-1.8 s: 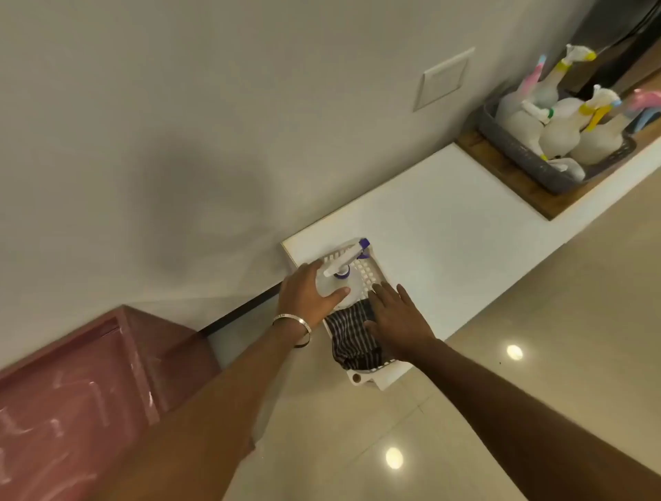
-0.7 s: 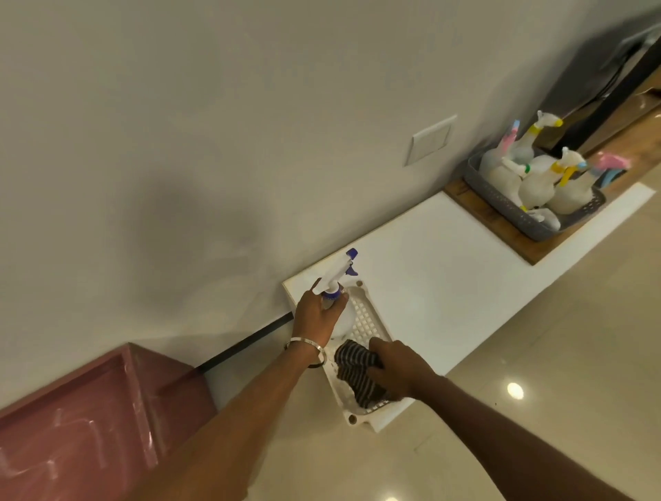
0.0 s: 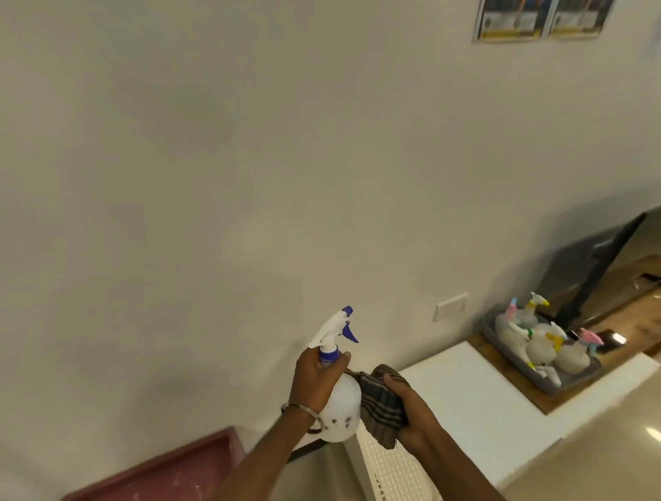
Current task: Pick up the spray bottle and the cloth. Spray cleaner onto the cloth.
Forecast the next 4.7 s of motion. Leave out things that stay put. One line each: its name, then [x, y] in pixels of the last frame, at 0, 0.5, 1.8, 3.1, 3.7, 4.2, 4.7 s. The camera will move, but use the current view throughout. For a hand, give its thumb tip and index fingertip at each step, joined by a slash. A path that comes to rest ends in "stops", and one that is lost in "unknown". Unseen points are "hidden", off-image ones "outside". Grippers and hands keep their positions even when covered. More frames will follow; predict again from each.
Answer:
white spray bottle with blue nozzle: [335, 387] [178, 412] [42, 471] outside outside outside [318, 465]
dark checked cloth: [380, 407] [283, 365] [210, 292] [221, 297] [237, 303] [280, 323] [399, 370]
left hand: [347, 355]/[341, 344] [201, 362]/[201, 355] [130, 368]/[131, 314] [122, 368]/[133, 304] [91, 372]/[104, 310] [205, 394]/[205, 361] [331, 398]/[324, 384]
right hand: [383, 381]/[375, 387] [300, 333]/[284, 337] [221, 281]/[213, 272] [232, 280]/[226, 274] [256, 284]/[238, 280] [299, 304]/[283, 296] [420, 357]/[405, 350]

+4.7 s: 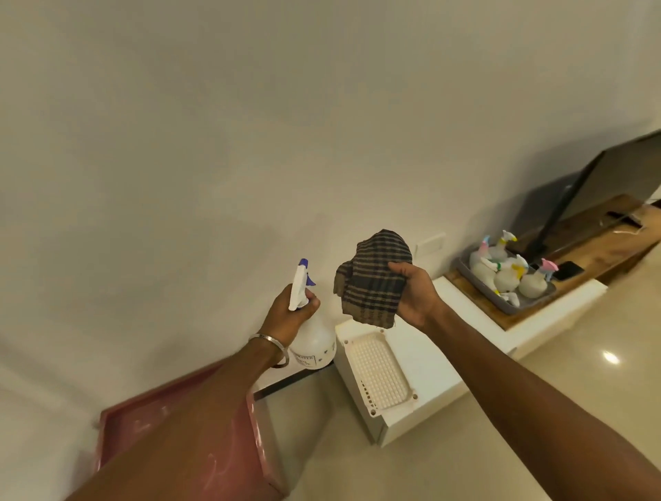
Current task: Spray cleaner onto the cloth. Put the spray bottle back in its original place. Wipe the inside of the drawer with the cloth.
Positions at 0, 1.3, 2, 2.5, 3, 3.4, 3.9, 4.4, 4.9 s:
white spray bottle with blue nozzle: [309, 327] [371, 353] [375, 352] [378, 354] [381, 349] stops
dark checked cloth: [373, 278] [411, 368] [409, 387] [402, 384] [401, 380] [392, 373] [380, 367] [361, 346] [318, 336]
left hand: [320, 301]/[314, 293] [376, 344]/[372, 337] [384, 345]/[380, 338] [384, 345]/[383, 338] [372, 340]/[368, 345] [368, 337]/[394, 365] [378, 349]/[378, 347] [346, 336]/[345, 333] [304, 335]/[304, 330]
right hand: [389, 269]/[379, 265] [424, 363]/[417, 357] [420, 382]/[413, 377] [414, 380]/[407, 375] [413, 375]/[406, 370] [402, 367]/[394, 361] [388, 365]/[383, 360] [400, 341]/[377, 341] [360, 333]/[336, 331]

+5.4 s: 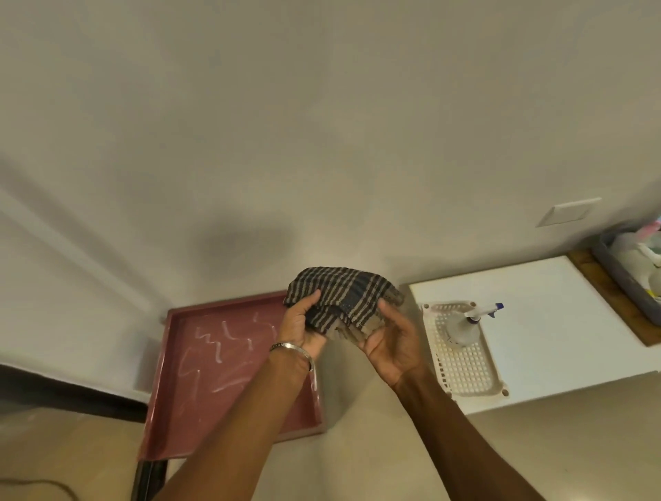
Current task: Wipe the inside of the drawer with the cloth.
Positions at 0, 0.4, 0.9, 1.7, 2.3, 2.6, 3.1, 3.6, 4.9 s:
dark checked cloth: [344, 299] [234, 331] [170, 341] [194, 353] [209, 352] [210, 369] [233, 388] [254, 382] [257, 408]
left hand: [327, 298]/[331, 291] [175, 308]/[203, 311] [128, 339]/[145, 327] [165, 360]/[168, 342] [178, 364]/[176, 348] [178, 373]/[181, 356] [207, 409]/[198, 382] [215, 416]/[206, 388] [215, 416]/[209, 390]
right hand: [373, 304]/[364, 288] [258, 335]/[259, 320] [226, 330]/[199, 326] [228, 353]/[219, 336] [246, 357]/[221, 355] [238, 363]/[224, 348] [252, 375]/[245, 365] [241, 398]/[246, 378] [239, 430]/[248, 402]

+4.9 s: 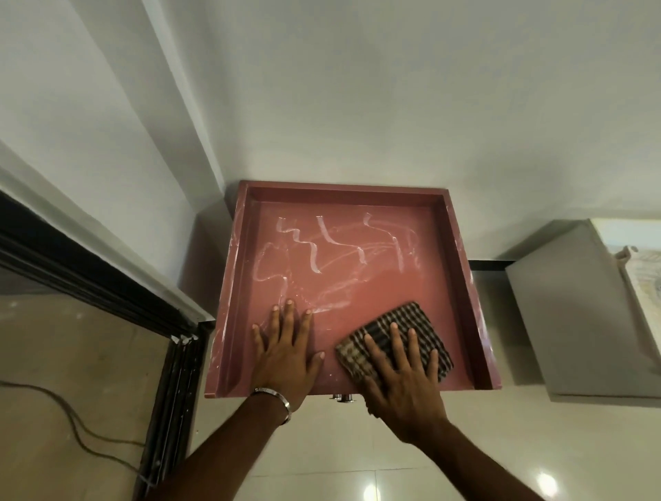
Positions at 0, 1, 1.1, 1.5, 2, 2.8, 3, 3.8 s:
dark checked cloth: [393, 347] [409, 256] [409, 253] [318, 235] [404, 230] [284, 239] [344, 239] [316, 302]
left hand: [321, 348]/[307, 308] [320, 352]/[304, 314] [320, 351]/[304, 313] [321, 354]/[304, 319] [321, 353]/[304, 316] [322, 356]/[306, 320] [321, 356]/[305, 320] [277, 320]/[275, 291]
right hand: [366, 375]/[372, 337] [386, 265]/[401, 235] [382, 256]/[401, 230] [284, 249]/[297, 220] [385, 235]/[394, 210] [263, 259]/[261, 231] [324, 253]/[325, 226] [279, 336]/[280, 298]

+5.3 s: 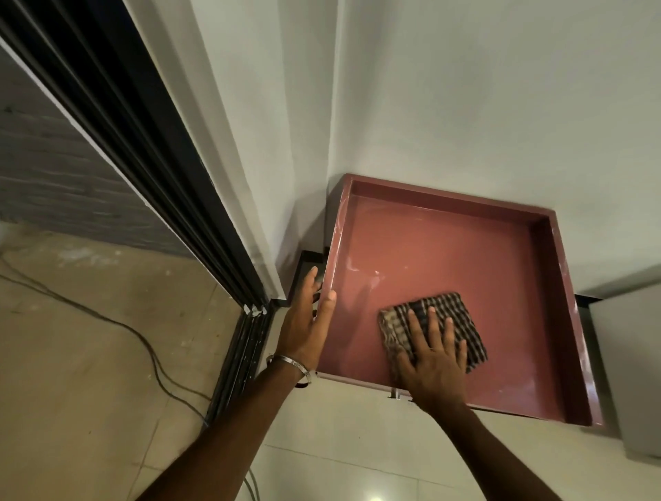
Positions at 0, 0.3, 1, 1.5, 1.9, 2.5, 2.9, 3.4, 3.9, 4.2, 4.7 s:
dark checked cloth: [431, 336] [386, 342] [373, 275] [414, 345] [519, 357] [479, 240] [431, 229] [387, 222] [370, 263] [360, 323] [356, 362]
left hand: [333, 292]/[317, 265] [323, 288]/[314, 264] [316, 286]/[308, 263] [322, 287]/[312, 264] [323, 290]/[312, 265] [314, 289]/[306, 262] [315, 286]/[306, 262] [311, 286]/[303, 261] [308, 288]/[305, 262] [307, 287]/[307, 265] [295, 293]/[313, 282]
right hand: [400, 347]/[414, 312] [351, 360]/[361, 327] [338, 295]/[342, 264] [387, 377]/[384, 340] [501, 369]/[502, 339] [450, 234]/[466, 218] [400, 223]/[419, 207] [355, 221]/[369, 201] [340, 277]/[346, 252] [330, 348]/[334, 316] [340, 387]/[325, 372]

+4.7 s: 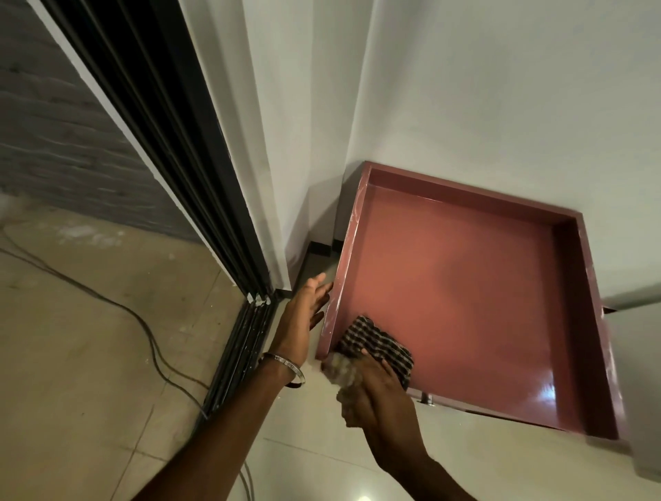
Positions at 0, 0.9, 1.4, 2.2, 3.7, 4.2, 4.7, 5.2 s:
dark checked cloth: [370, 356] [342, 254] [351, 203] [357, 223] [359, 334] [390, 318] [519, 348] [500, 369]
left hand: [310, 279]/[328, 270] [292, 277]/[305, 263] [310, 229]/[320, 230] [297, 234]/[310, 226] [349, 275]/[345, 251] [370, 329]/[362, 296] [424, 372]/[421, 322] [425, 373]/[419, 322]
right hand: [351, 382]/[336, 366] [332, 266]/[334, 237] [347, 210]/[349, 188] [335, 239]/[336, 217] [339, 365]/[345, 320] [355, 363]/[358, 320] [503, 372]/[506, 335] [482, 413]/[473, 373]

